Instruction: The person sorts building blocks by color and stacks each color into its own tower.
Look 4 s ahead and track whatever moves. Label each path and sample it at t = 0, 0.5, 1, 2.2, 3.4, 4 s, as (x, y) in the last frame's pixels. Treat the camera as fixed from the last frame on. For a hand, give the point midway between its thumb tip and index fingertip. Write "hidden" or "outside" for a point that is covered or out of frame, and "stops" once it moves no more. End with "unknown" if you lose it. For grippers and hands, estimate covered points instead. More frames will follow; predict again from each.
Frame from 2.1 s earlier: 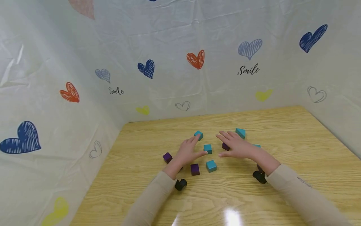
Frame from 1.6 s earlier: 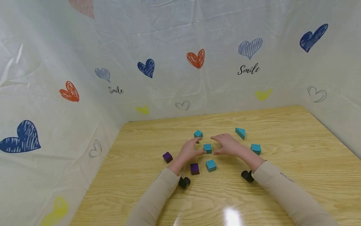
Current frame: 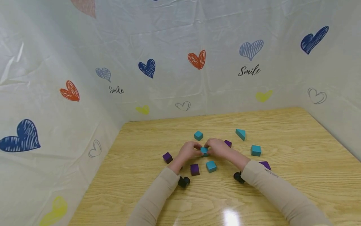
teal cube: (211, 166) (211, 166) (211, 167) (215, 153) (211, 151) (211, 151)
right hand: (205, 151) (207, 157) (211, 169) (215, 153) (212, 151) (211, 151)

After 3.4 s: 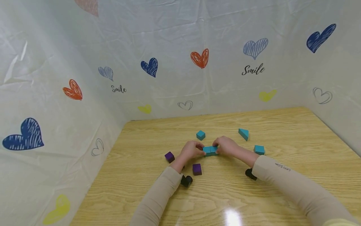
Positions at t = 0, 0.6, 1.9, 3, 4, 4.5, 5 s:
teal cube: (259, 150) (259, 150) hidden (259, 150) (260, 145) (248, 139) (229, 140)
right hand: (214, 151) (214, 151) (217, 139) (259, 153) (261, 147) (248, 139) (229, 141)

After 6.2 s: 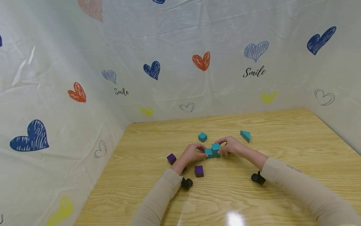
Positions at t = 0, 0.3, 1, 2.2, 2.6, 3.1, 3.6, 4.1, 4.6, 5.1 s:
teal cube: (202, 137) (202, 137) (202, 137) (202, 137) (203, 137) (203, 137) (203, 137) (206, 135) (206, 140) (207, 146)
left hand: (206, 154) (206, 154) (206, 154) (200, 136) (201, 137) (201, 138) (201, 138) (203, 136) (204, 141) (205, 146)

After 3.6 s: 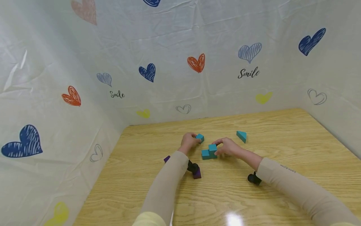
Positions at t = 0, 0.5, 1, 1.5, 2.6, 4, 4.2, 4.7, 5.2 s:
teal cube: (200, 138) (202, 136) (203, 141) (204, 147) (205, 149) stops
left hand: (198, 139) (200, 137) (201, 142) (202, 147) stops
right hand: (212, 150) (212, 150) (212, 150) (212, 151) (212, 151) (212, 150) (213, 148) (223, 135) (243, 128)

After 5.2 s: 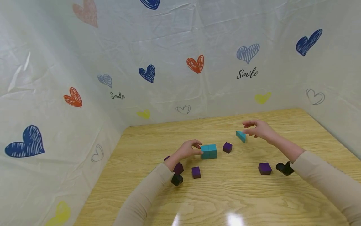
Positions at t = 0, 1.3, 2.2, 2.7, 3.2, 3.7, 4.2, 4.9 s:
teal triangular block: (241, 136) (246, 139) (238, 134) (226, 136) (214, 142) (209, 146) stops
right hand: (242, 127) (244, 140) (239, 134) (227, 137) (214, 143) (210, 147) stops

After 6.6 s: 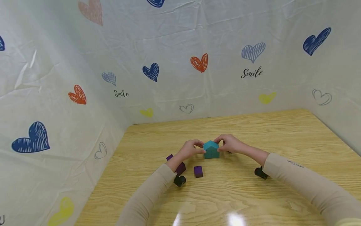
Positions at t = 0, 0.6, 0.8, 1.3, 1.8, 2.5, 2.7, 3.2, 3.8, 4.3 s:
purple cube: (199, 171) (199, 171) (199, 171) (199, 171) (198, 171) (214, 171) (220, 170) (228, 166) stops
left hand: (204, 148) (190, 148) (189, 156) (191, 169) (194, 174) (211, 173) (217, 171) (225, 167) stops
right hand: (215, 147) (220, 144) (216, 155) (201, 170) (199, 173) (216, 174) (222, 172) (229, 167) (229, 166) (231, 146)

